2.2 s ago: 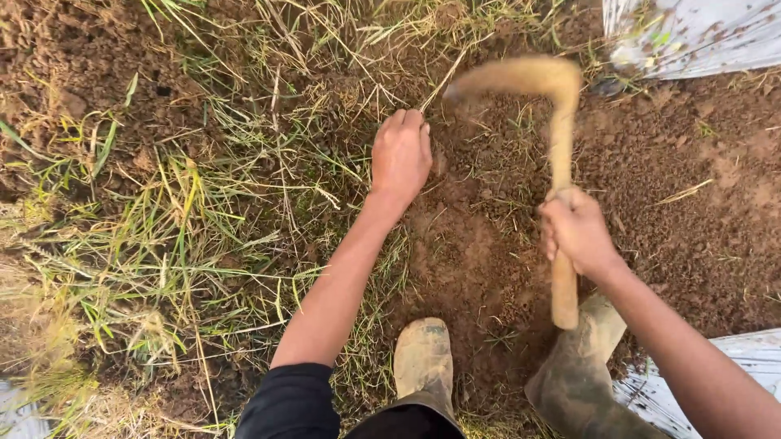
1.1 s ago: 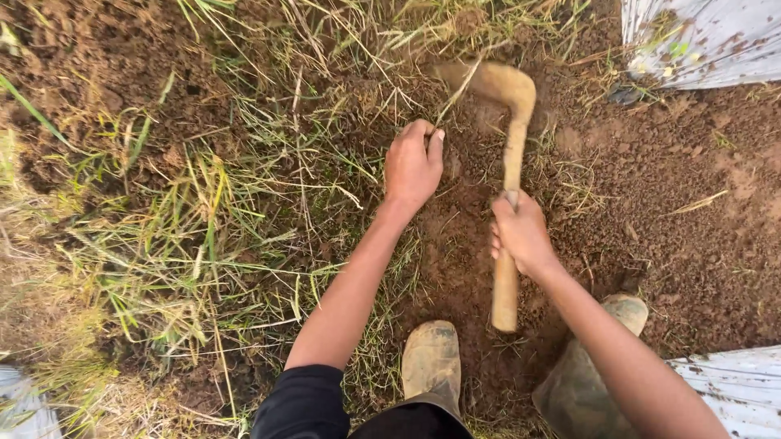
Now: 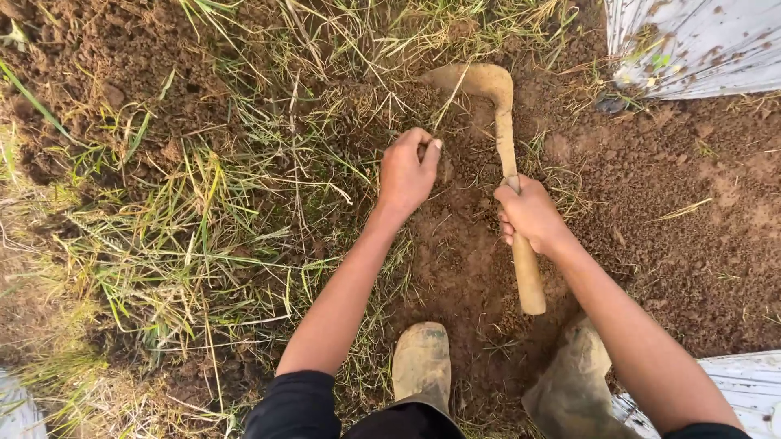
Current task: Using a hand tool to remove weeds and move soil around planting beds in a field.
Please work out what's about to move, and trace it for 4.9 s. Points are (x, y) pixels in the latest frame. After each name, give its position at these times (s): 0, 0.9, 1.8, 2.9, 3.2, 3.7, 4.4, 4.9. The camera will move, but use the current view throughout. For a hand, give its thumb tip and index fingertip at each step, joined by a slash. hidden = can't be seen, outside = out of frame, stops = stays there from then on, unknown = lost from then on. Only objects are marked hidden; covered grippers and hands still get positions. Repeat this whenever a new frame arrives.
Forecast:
curved sickle with wooden handle: (508, 159) (525, 160) (549, 130) (533, 162) (534, 162) (541, 167) (610, 105) (602, 103)
left hand: (433, 150)/(436, 155) (445, 194)/(446, 183) (408, 214)/(402, 212) (385, 193)/(389, 189) (385, 195)/(389, 192) (388, 187)/(392, 186) (406, 186)/(405, 180) (399, 187)/(402, 185)
right hand: (499, 194)/(495, 197) (554, 197)/(561, 205) (560, 171)/(551, 171) (538, 202)/(531, 210) (541, 201)/(536, 206) (555, 208)/(551, 211) (600, 172)/(598, 176) (587, 162)/(583, 165)

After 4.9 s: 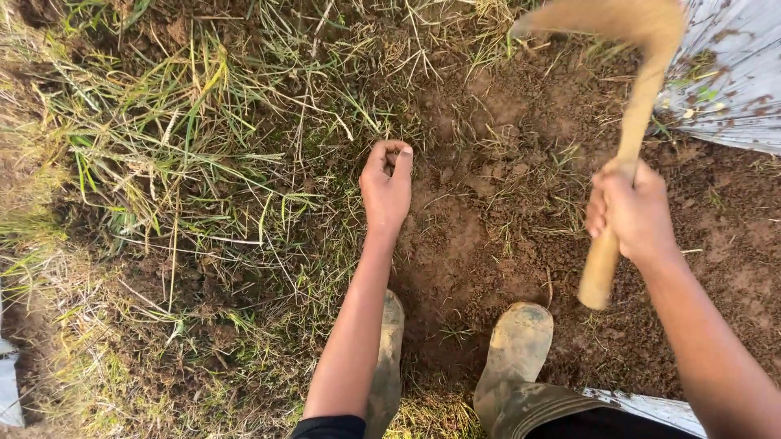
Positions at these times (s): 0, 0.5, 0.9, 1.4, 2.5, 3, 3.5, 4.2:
curved sickle with wooden handle: (635, 124) (564, 172) (569, 169) (575, 196) (625, 130) (570, 159) (597, 135) (619, 158)
left hand: (407, 153)/(410, 151) (398, 155)/(404, 152) (394, 155)/(402, 153) (397, 154)/(404, 152) (441, 171)/(439, 167) (435, 169)/(435, 167) (443, 168)/(443, 165) (432, 169)/(434, 165)
right hand: (600, 180)/(594, 182) (554, 211)/(546, 211) (563, 208)/(556, 210) (573, 239)/(575, 251) (584, 178)/(577, 171) (565, 202)/(558, 201) (568, 186)/(563, 190) (601, 202)/(601, 211)

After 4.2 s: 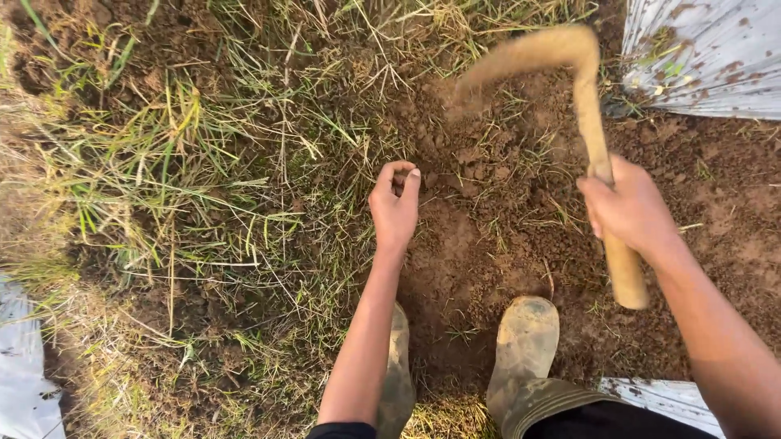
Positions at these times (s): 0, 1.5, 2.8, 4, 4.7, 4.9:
curved sickle with wooden handle: (594, 140) (498, 166) (494, 195) (599, 136) (551, 171) (505, 184)
clump of weeds and soil: hidden hidden (395, 126) (417, 170) hidden hidden
left hand: (414, 174)/(416, 169) (392, 166)/(391, 162) (356, 167)/(359, 165) (429, 176)/(406, 155) (369, 168)/(353, 152) (365, 186)/(350, 180)
right hand: (583, 186)/(585, 195) (497, 205)/(494, 208) (494, 237)/(493, 240) (590, 200)/(591, 202) (547, 214)/(545, 224) (502, 220)/(502, 213)

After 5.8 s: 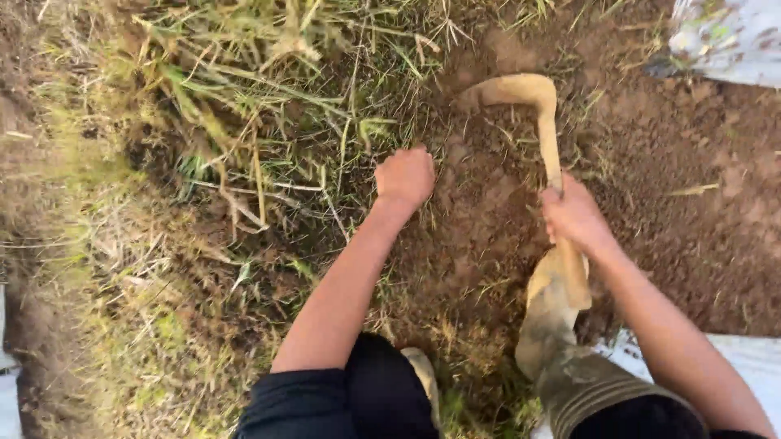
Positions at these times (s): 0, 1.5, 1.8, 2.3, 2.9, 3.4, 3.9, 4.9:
curved sickle with wooden handle: (552, 165) (512, 203) (499, 187) (513, 198) (507, 194) (530, 196) (505, 203) (512, 207)
left hand: (426, 170)/(420, 176) (435, 193)/(421, 180) (426, 192)/(415, 184) (422, 197)/(413, 190) (397, 182)/(389, 173) (416, 198)/(401, 180) (411, 214)/(402, 194) (407, 210)/(395, 196)
right hand: (548, 194)/(549, 186) (501, 232)/(496, 233) (485, 213)/(483, 213) (500, 229)/(497, 230) (496, 225)/(491, 224) (514, 229)/(512, 224) (495, 236)/(490, 234) (501, 240)/(501, 236)

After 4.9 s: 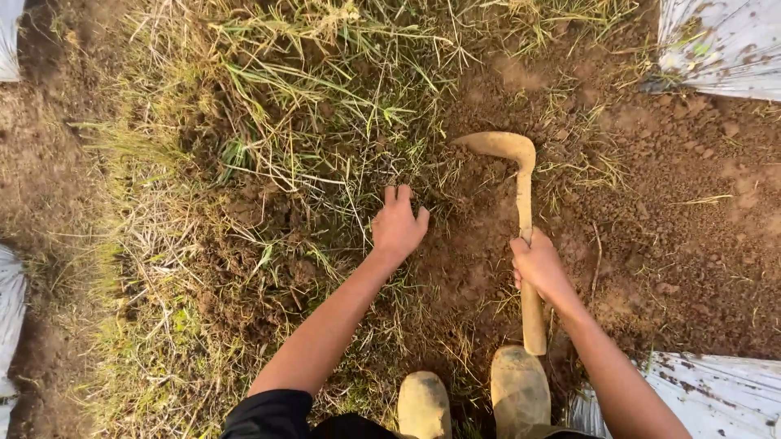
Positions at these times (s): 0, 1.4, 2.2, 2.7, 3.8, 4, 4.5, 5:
curved sickle with wooden handle: (525, 213) (521, 229) (529, 245) (534, 227) (536, 244) (540, 243) (521, 244) (530, 244)
right hand: (516, 245)/(516, 244) (514, 261)/(510, 265) (520, 274)/(514, 279) (521, 254)/(521, 255) (527, 278)/(521, 272) (534, 278)/(531, 269) (515, 276)/(512, 276) (524, 277)/(522, 272)

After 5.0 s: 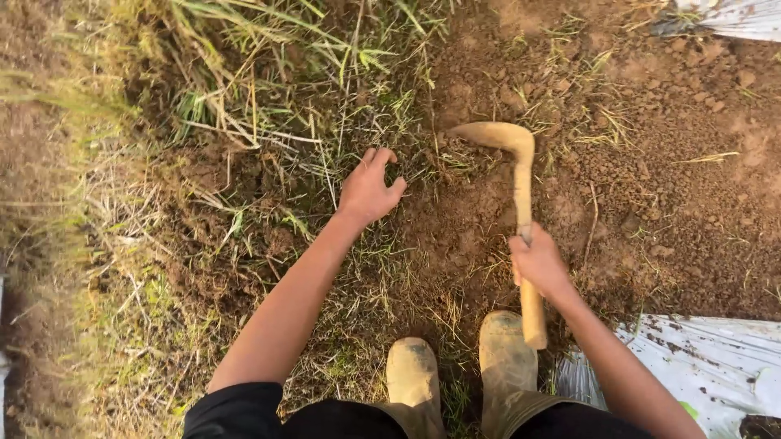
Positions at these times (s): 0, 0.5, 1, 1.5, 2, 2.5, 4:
curved sickle with wooden handle: (524, 207) (518, 203) (508, 192) (547, 232) (538, 214) (531, 213) (677, 114)
left hand: (400, 185)/(395, 166) (400, 182)/(395, 164) (399, 179)/(396, 164) (394, 186)/(390, 170) (397, 186)/(392, 168) (396, 181)/(392, 164) (415, 205)/(413, 191)
right hand: (516, 242)/(515, 236) (514, 236)/(517, 228) (510, 226)/(507, 217) (543, 268)/(546, 253) (538, 248)/(533, 246) (534, 249)/(530, 241) (652, 135)/(635, 144)

